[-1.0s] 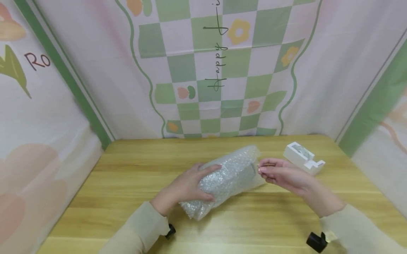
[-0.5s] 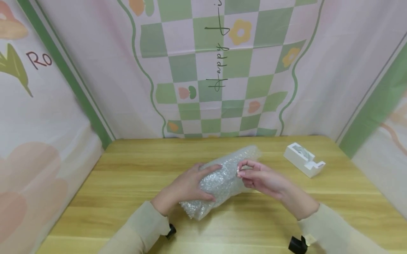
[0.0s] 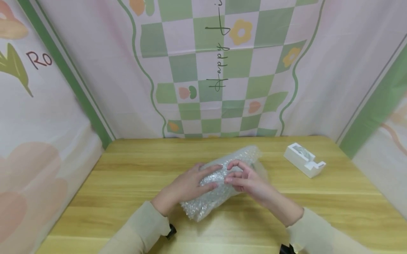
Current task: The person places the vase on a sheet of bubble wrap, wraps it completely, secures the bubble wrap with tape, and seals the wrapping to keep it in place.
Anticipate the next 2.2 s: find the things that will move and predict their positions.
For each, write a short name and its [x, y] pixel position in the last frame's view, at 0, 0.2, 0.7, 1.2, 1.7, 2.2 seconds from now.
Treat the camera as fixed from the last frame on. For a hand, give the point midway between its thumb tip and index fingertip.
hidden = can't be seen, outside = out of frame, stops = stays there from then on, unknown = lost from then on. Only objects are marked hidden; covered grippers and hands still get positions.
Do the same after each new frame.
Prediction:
strip of clear tape: [227, 174] [229, 178] [225, 183] [223, 183] [220, 182] hidden
right hand: [236, 175] [237, 180] [234, 186] [233, 186] [227, 184] [228, 184]

